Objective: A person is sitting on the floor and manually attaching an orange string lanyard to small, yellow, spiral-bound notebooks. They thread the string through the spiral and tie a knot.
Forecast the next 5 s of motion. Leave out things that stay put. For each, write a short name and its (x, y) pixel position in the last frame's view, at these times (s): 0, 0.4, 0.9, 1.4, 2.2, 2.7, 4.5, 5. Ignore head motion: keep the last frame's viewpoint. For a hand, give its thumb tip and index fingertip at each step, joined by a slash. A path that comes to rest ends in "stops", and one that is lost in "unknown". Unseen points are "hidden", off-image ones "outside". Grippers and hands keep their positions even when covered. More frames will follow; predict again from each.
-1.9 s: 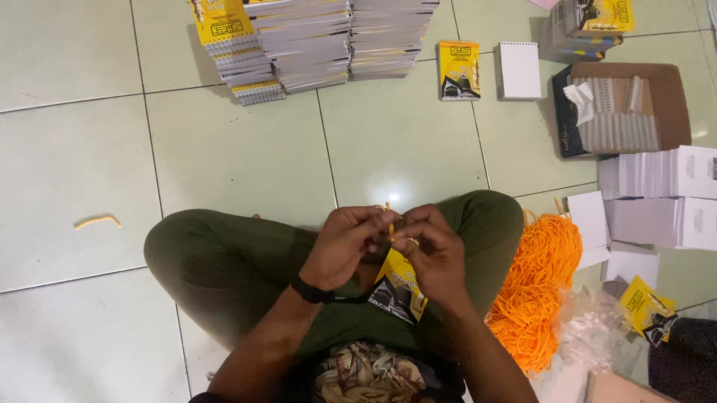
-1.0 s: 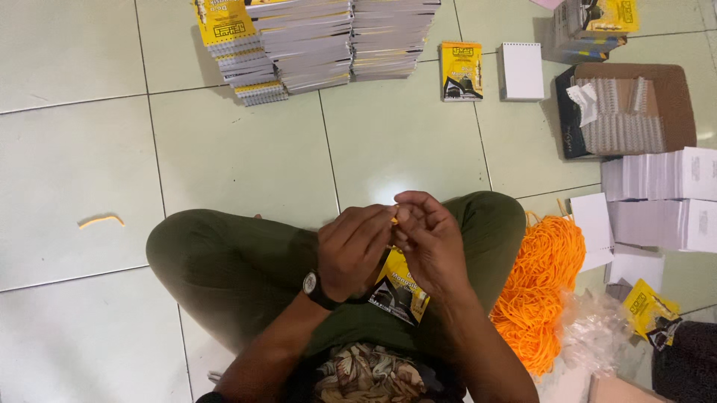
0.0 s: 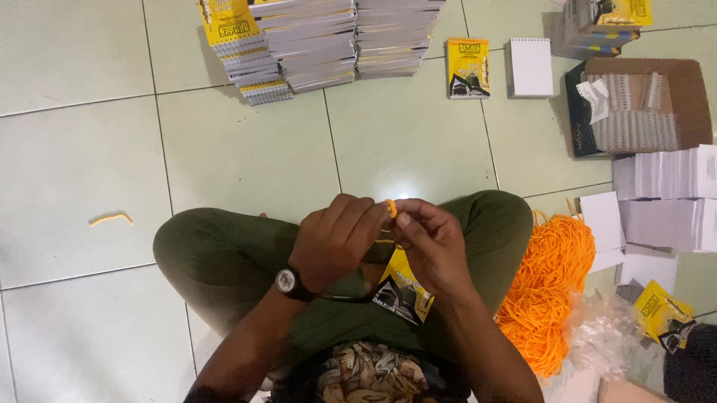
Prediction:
yellow spiral notebook: (403, 288) (403, 288) (403, 288) (403, 288) (407, 286) (318, 302) (331, 242) (266, 210)
orange string lanyard: (391, 212) (391, 212) (391, 216) (403, 331) (442, 225) (378, 220) (416, 124) (426, 170)
left hand: (389, 219)/(387, 210) (389, 216)/(380, 211) (387, 222)/(382, 214) (374, 324)/(378, 327) (411, 261)/(417, 248) (342, 266)/(345, 268) (346, 206)/(341, 216) (244, 174)/(258, 161)
right hand: (399, 219)/(391, 217) (392, 219)/(393, 215) (399, 220)/(397, 219) (418, 334)/(414, 339) (557, 82)/(537, 85) (391, 201)/(391, 201) (686, 80)/(668, 128) (569, 190)/(579, 182)

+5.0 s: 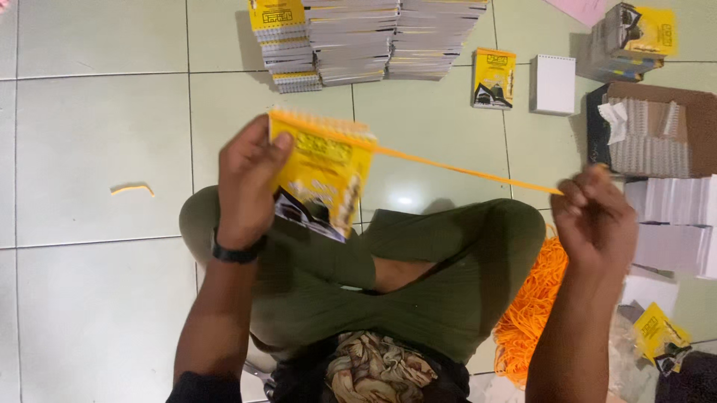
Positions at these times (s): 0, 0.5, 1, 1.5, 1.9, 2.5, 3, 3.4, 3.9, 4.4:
yellow spiral notebook: (318, 176) (405, 293) (385, 204) (438, 252) (475, 265) (466, 267) (467, 270) (464, 263) (448, 241) (449, 218)
orange string lanyard: (448, 167) (421, 194) (428, 184) (443, 221) (475, 252) (477, 237) (478, 240) (476, 233) (449, 205) (445, 175)
left hand: (291, 145)/(302, 136) (430, 263)/(433, 268) (351, 171)/(369, 167) (416, 210)/(431, 202) (464, 231)/(467, 231) (470, 244)/(478, 225) (465, 243)/(477, 240) (466, 233)/(478, 230) (436, 203)/(448, 203) (428, 191)/(421, 155)
right hand: (588, 195)/(598, 188) (400, 109)/(403, 117) (498, 182)/(494, 177) (452, 206)/(445, 209) (499, 238)/(496, 233) (494, 238)/(494, 239) (489, 240)/(496, 240) (476, 238)/(483, 233) (450, 229)/(490, 198) (466, 223)/(474, 193)

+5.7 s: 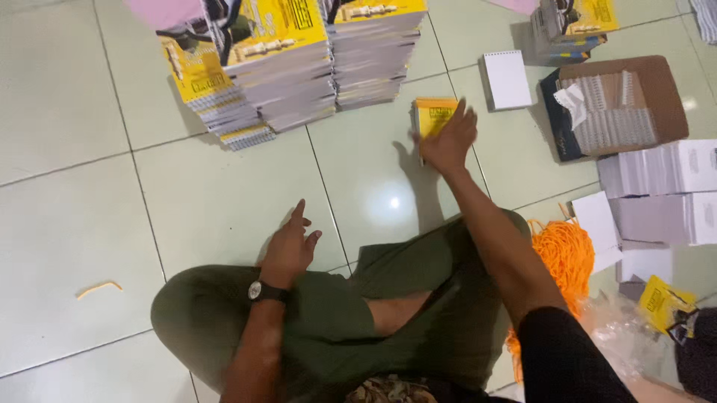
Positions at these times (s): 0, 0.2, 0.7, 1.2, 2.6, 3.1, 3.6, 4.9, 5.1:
yellow spiral notebook: (375, 7) (375, 7) (372, 9) (400, 264) (385, 284) (354, 289) (365, 301) (382, 312) (386, 315)
orange string lanyard: hidden hidden hidden hidden hidden (501, 250) (444, 261) (422, 280) (408, 269)
left hand: (317, 239)/(301, 209) (317, 239)/(302, 208) (317, 238)/(304, 207) (403, 260)/(385, 226) (381, 277)/(380, 257) (346, 288)/(342, 258) (349, 296)/(352, 261) (368, 304)/(371, 264) (373, 308)/(375, 261)
right hand: (411, 134)/(465, 100) (434, 18)/outside outside (429, 259)/(427, 228) unknown

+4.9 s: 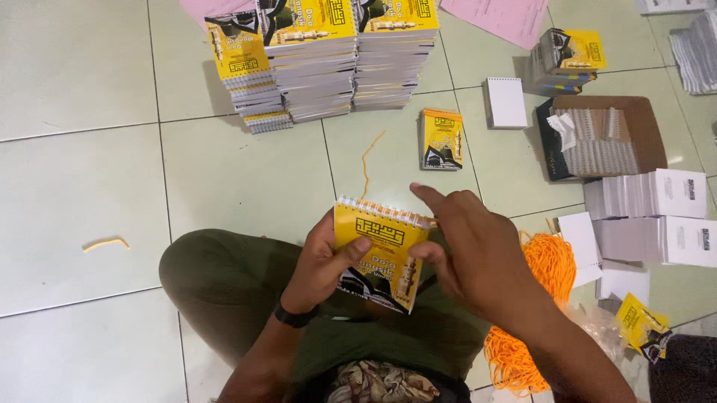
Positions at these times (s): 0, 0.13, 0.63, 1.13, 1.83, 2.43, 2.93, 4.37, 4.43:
yellow spiral notebook: (376, 256) (376, 257) (359, 267) (332, 295) (335, 274) (342, 282) stops
orange string lanyard: (414, 218) (403, 215) (380, 233) (392, 224) (405, 214) (376, 225) (385, 222) (396, 224) (391, 226)
left hand: (365, 246)/(371, 217) (370, 246)/(375, 213) (333, 222)/(360, 209) unknown
right hand: (415, 247)/(420, 194) (397, 261)/(414, 188) (393, 258)/(382, 221) (351, 272)/(346, 265) (442, 180)/(429, 175) (388, 234)/(384, 209) (396, 244)/(388, 215) (408, 228)/(408, 226) (405, 228)/(406, 226)

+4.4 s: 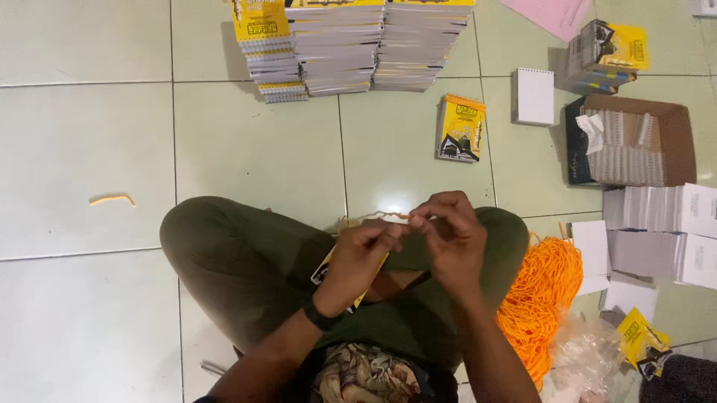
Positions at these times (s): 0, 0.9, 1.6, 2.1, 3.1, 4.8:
yellow spiral notebook: (350, 274) (350, 274) (350, 274) (350, 274) (350, 274) (349, 259)
orange string lanyard: (399, 216) (391, 224) (382, 229) (382, 227) (392, 252) hidden
left hand: (403, 230)/(409, 235) (390, 224)/(387, 212) (377, 232)/(383, 224) (381, 235)/(378, 225) (376, 251)/(377, 246) (356, 223)/(359, 215)
right hand: (414, 220)/(415, 218) (399, 221)/(394, 221) (388, 235)/(384, 235) (387, 238)/(383, 237) (393, 247)/(390, 258) unknown

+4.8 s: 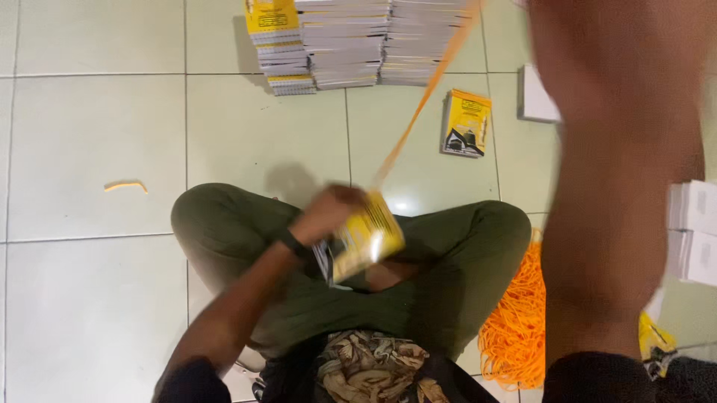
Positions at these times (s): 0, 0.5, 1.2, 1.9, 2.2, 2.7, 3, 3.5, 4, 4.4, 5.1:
yellow spiral notebook: (357, 238) (356, 232) (389, 210) (464, 273) (459, 276) (452, 279) (434, 249) (410, 229) (405, 208) (487, 125) (469, 109)
orange string lanyard: hidden (431, 221) (435, 199) (470, 246) (466, 243) (460, 248) (443, 214) (407, 186) (414, 168) (492, 95) (466, 81)
left hand: (364, 209)/(367, 202) (325, 210)/(333, 207) (356, 182)/(369, 175) (465, 238)/(481, 233) (462, 249)/(470, 238) (454, 241)/(459, 234) (427, 222)/(442, 207) (397, 188)/(406, 179) (385, 174)/(391, 171) (355, 164)/(343, 137) (341, 183)/(337, 161)

